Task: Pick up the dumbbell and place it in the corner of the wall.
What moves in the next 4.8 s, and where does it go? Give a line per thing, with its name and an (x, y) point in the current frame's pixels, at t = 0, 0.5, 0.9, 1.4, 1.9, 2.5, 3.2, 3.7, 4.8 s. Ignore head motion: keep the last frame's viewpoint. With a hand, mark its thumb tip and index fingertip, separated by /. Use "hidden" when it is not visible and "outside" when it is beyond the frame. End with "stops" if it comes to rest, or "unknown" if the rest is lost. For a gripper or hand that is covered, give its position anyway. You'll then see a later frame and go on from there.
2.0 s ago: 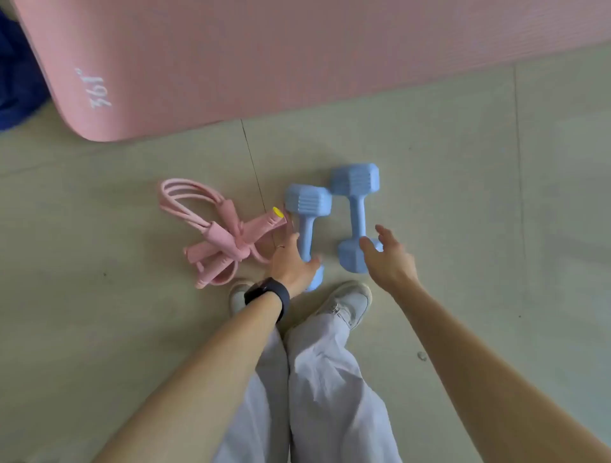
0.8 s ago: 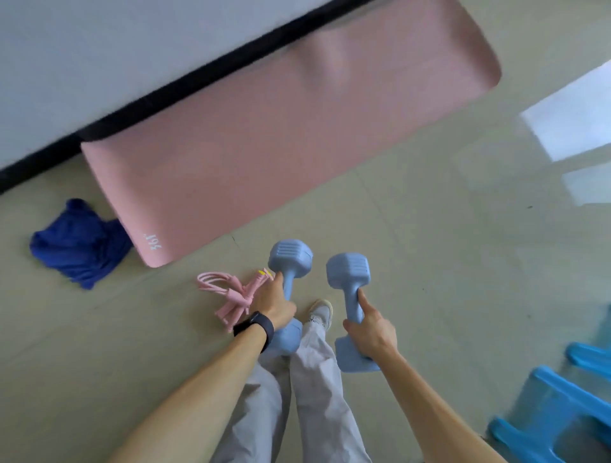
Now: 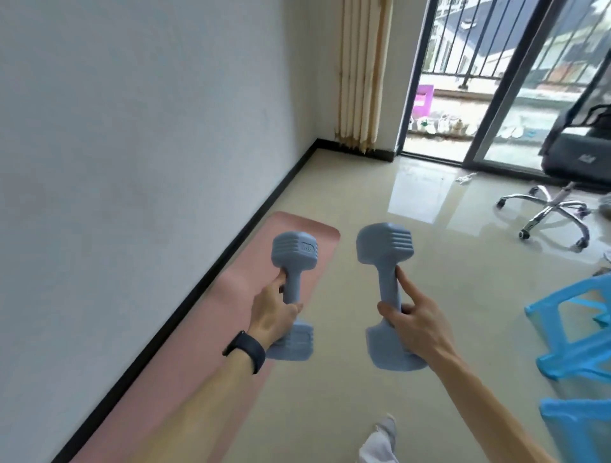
light blue dumbbell: (292, 296) (361, 139) (361, 86) (371, 69) (374, 76) (376, 104) (374, 160) stops
light blue dumbbell: (390, 296) (441, 149) (429, 94) (421, 77) (410, 77) (399, 113) (386, 166) (383, 166) (402, 110)
left hand: (301, 300)/(296, 271) (369, 143)/(369, 116) (368, 85)/(363, 67) (376, 67)/(372, 56) (378, 74)/(375, 72) (376, 104)/(377, 103) (375, 160)/(374, 158) (373, 162)/(372, 158) (393, 82)/(393, 83)
right hand: (383, 301)/(391, 261) (437, 149)/(448, 119) (425, 91)/(436, 70) (417, 72)/(426, 59) (408, 71)/(412, 64) (396, 106)/(400, 109) (384, 162)/(389, 161) (381, 163)/(387, 160) (406, 83)/(405, 85)

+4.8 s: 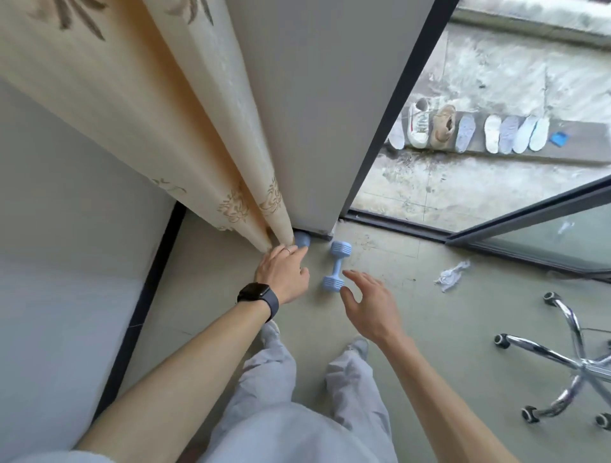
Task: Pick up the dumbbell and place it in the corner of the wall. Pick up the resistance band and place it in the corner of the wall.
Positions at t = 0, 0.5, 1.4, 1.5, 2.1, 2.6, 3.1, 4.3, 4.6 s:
light blue dumbbell: (337, 266) (337, 266) (334, 267) (325, 266) (314, 259) stops
left hand: (304, 263)/(305, 240) (305, 273)/(305, 259) (300, 276)/(295, 254) (300, 276)/(295, 254) (298, 275)/(292, 256) (291, 297)/(290, 276) (274, 386)/(240, 360) unknown
right hand: (345, 287)/(344, 271) (344, 278)/(344, 267) (329, 274)/(334, 268) (320, 273)/(325, 264) (309, 265)/(318, 258) (331, 279)/(329, 268) (327, 358)/(308, 335) unknown

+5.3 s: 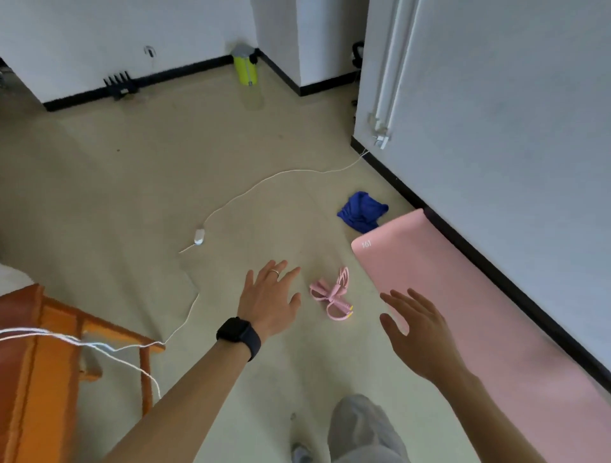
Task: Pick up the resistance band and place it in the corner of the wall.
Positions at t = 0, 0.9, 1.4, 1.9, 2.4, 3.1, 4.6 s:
pink pedal resistance band: (333, 295) (333, 295) (333, 295) (335, 291) (366, 269) (446, 237) hidden
left hand: (296, 289)/(296, 262) (317, 257)/(324, 255) (319, 286)/(338, 280) (330, 294)/(337, 294) (358, 255)/(368, 253) (463, 224)/(517, 202) unknown
right hand: (383, 316)/(382, 295) (352, 263)/(357, 263) (339, 307)/(345, 316) (335, 314)/(340, 317) (371, 283)/(389, 280) (444, 277)/(482, 286) unknown

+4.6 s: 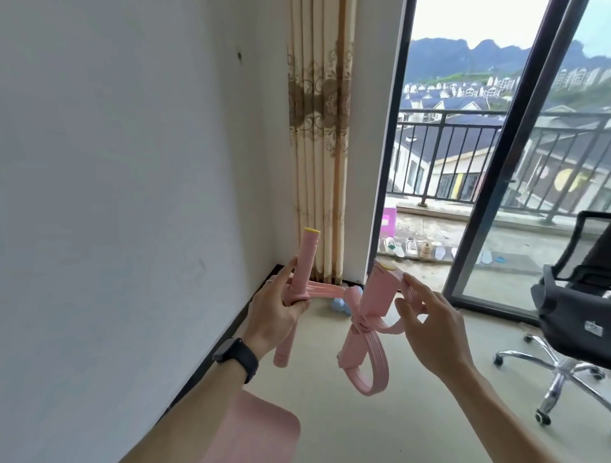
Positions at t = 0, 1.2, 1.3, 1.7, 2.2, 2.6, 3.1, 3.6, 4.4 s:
pink pedal resistance band: (347, 307) (321, 248) (320, 248) (312, 254) (297, 275) (300, 298) (300, 303) (302, 305) (315, 295)
left hand: (310, 299)/(296, 256) (307, 250)/(305, 238) (306, 251)/(304, 239) (303, 254)/(304, 247) (292, 273)/(296, 270) (296, 297)/(302, 298) (292, 308)/(293, 302) (289, 306)/(287, 303) (303, 290)/(301, 288)
right hand: (400, 301)/(403, 273) (336, 248)/(338, 245) (333, 249)/(336, 246) (325, 256)/(329, 257) (312, 283)/(314, 281) (311, 310)/(315, 308) (314, 300)/(321, 313) (317, 307)/(318, 305) (328, 295)/(331, 296)

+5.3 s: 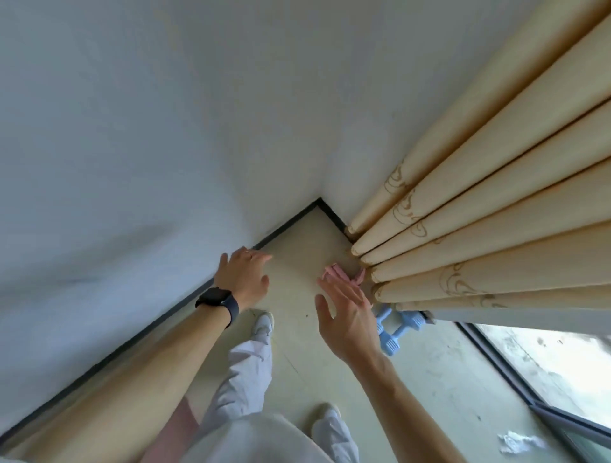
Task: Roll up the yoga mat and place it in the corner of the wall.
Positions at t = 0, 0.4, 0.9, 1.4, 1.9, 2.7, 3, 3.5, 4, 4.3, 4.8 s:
pink yoga mat: (174, 434) (174, 434) (174, 434) (174, 434) (174, 434) (174, 434) (174, 434) (174, 434) (174, 434) (174, 434) outside
left hand: (265, 272)/(270, 251) outside/(138, 428) unknown
right hand: (319, 296)/(317, 282) outside/(241, 422) unknown

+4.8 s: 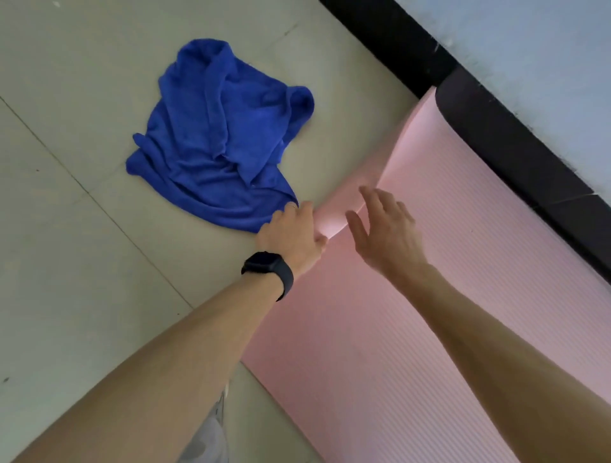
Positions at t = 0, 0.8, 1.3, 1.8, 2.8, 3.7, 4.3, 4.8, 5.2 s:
pink yoga mat: (430, 305) (418, 311) (436, 324) (457, 354) (555, 434) outside outside outside outside
left hand: (319, 233)/(307, 210) (357, 261)/(357, 218) (387, 301)/(390, 253) (428, 335)/(441, 290) (518, 407)/(529, 393) (567, 406)/(582, 449) (556, 415)/outside outside outside
right hand: (350, 214)/(365, 191) (379, 222)/(403, 180) (428, 244)/(430, 227) (491, 273)/(488, 263) (516, 447)/(520, 439) outside outside outside outside

